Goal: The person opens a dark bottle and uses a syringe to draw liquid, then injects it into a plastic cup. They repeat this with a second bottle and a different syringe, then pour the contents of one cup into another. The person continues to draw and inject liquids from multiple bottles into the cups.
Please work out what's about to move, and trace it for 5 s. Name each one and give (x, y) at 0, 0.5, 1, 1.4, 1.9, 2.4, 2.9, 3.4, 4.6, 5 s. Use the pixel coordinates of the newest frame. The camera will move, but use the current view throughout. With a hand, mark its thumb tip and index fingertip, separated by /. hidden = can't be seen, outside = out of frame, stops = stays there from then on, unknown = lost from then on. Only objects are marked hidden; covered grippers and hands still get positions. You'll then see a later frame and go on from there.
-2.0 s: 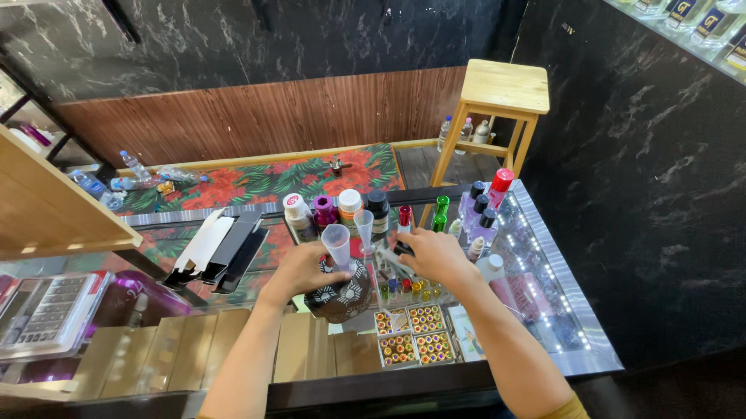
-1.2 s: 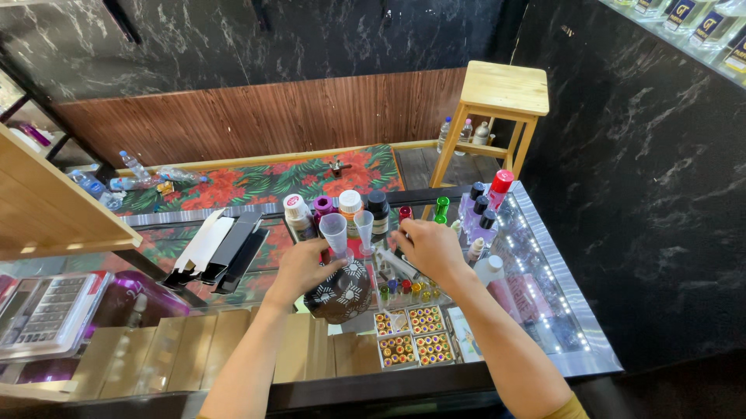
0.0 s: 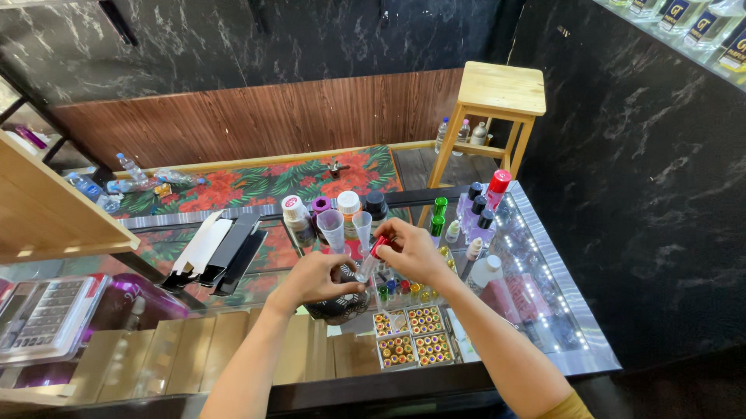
small clear glass perfume bottle: (367, 268) (357, 270) (358, 268) (359, 269) (357, 268) (355, 266) (350, 265) (355, 266) stops
shiny red bottle cap: (380, 246) (376, 253) (379, 250) (374, 259) (377, 256) (376, 252) (378, 269) stops
left hand: (362, 289)/(353, 274) (367, 281)/(353, 277) (370, 274)/(357, 275) (371, 271)/(357, 279) (371, 271)/(355, 279) (366, 268)/(353, 281) (362, 271)/(357, 268) (372, 270)/(361, 259) (360, 259)/(358, 280) (362, 257)/(360, 278)
right hand: (380, 249)/(376, 236) (374, 259)/(370, 251) (368, 253)/(369, 254) (370, 246)/(374, 255) (374, 240)/(392, 259) (371, 258)/(373, 253) (374, 282)/(379, 268) (380, 235)/(381, 255) (361, 252)/(369, 251) (371, 257)/(368, 242)

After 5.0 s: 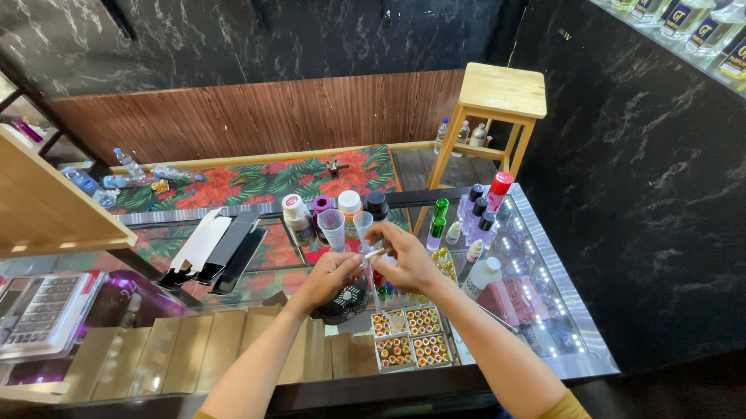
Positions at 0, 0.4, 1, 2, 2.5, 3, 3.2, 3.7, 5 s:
large clear conical measuring cup: (332, 229) (332, 229) (332, 229) (332, 229) (332, 229) (332, 229) (332, 229) (332, 229) (348, 235)
small clear glass perfume bottle: (357, 265) (355, 266) (359, 276) (359, 287) (358, 273) (360, 281) stops
silver spray pump with tube: (375, 253) (400, 227) hidden hidden hidden hidden hidden hidden hidden
small clear plastic funnel: hidden hidden hidden hidden (383, 262) (363, 267) (359, 272) (356, 268) (356, 267)
left hand: (363, 257)/(360, 278) (358, 256)/(359, 275) (370, 286)/(366, 276) (378, 297)/(381, 290) (371, 283)/(364, 276) (377, 287)/(366, 281) (371, 295)/(360, 283) (370, 293)/(356, 278) (351, 265)/(349, 253)
right hand: (372, 258)/(369, 242) (402, 228)/(396, 224) (387, 246)/(391, 240) (396, 278)/(390, 283) (386, 260)/(380, 255) (369, 259)/(366, 254) (384, 235)/(375, 245) (374, 253)/(376, 249) (387, 254)/(365, 243)

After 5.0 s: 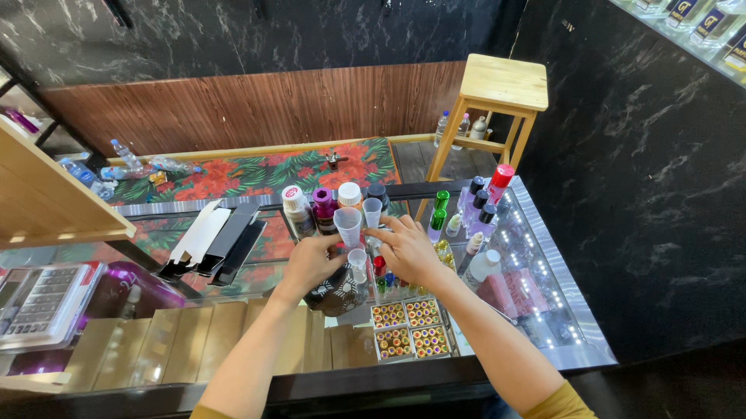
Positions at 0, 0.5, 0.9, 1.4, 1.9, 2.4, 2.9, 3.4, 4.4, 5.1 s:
large clear conical measuring cup: (349, 227) (351, 228) (359, 231) (368, 228) (392, 209) (402, 203) (392, 209) (381, 217) (376, 225) (375, 226)
left hand: (351, 257)/(349, 245) (346, 246)/(349, 231) (354, 250)/(356, 242) (349, 283)/(351, 263) (363, 277)/(356, 265) (370, 277)/(363, 262) (365, 272)/(359, 250) (352, 254)/(347, 245) (348, 247)/(347, 244) (347, 246)/(347, 244)
right hand: (387, 246)/(365, 235) (376, 241)/(372, 234) (360, 254)/(367, 233) (364, 249)/(370, 229) (388, 227)/(386, 212) (392, 215)/(395, 199) (381, 222)/(390, 195) (382, 229)/(381, 203) (386, 231)/(377, 209) (384, 231)/(375, 210)

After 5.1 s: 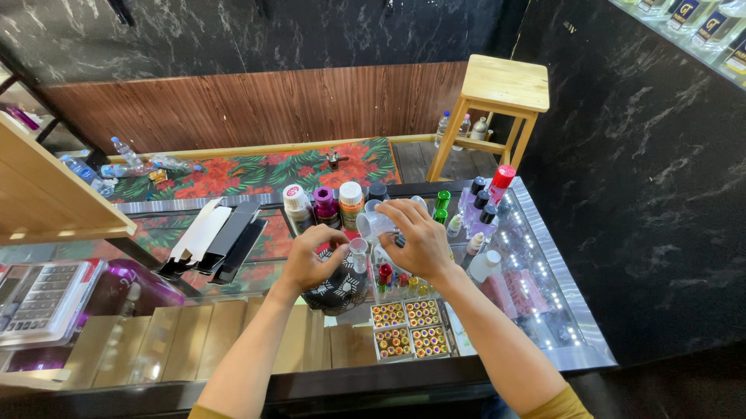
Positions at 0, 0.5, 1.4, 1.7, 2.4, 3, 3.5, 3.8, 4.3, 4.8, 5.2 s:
left hand: (348, 246)/(347, 244) (348, 245)/(348, 244) (348, 245)/(347, 243) (348, 245)/(348, 244) (347, 246)/(348, 243) (340, 232)/(341, 236) stops

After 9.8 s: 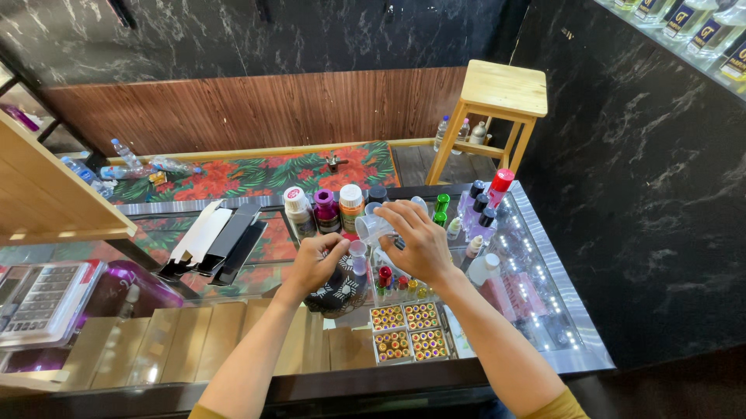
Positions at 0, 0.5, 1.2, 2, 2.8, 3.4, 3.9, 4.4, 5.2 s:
large clear conical measuring cup: (377, 228) (377, 229) (377, 229) (377, 228) (377, 228) (393, 211) (392, 215) (376, 227) (359, 227)
left hand: (349, 241)/(352, 252) (348, 240)/(351, 251) (347, 242)/(352, 251) (347, 241)/(351, 252) (348, 241)/(351, 252) (342, 253)/(345, 249) (366, 273)/(342, 268) (354, 276)/(329, 272) (358, 278)/(338, 273)
right hand: (385, 232)/(375, 213) (384, 232)/(375, 213) (385, 232)/(375, 213) (385, 232)/(374, 213) (383, 233)/(375, 213) (386, 224)/(395, 197) (389, 227)/(397, 194) (375, 241)/(382, 207) (363, 247)/(375, 210)

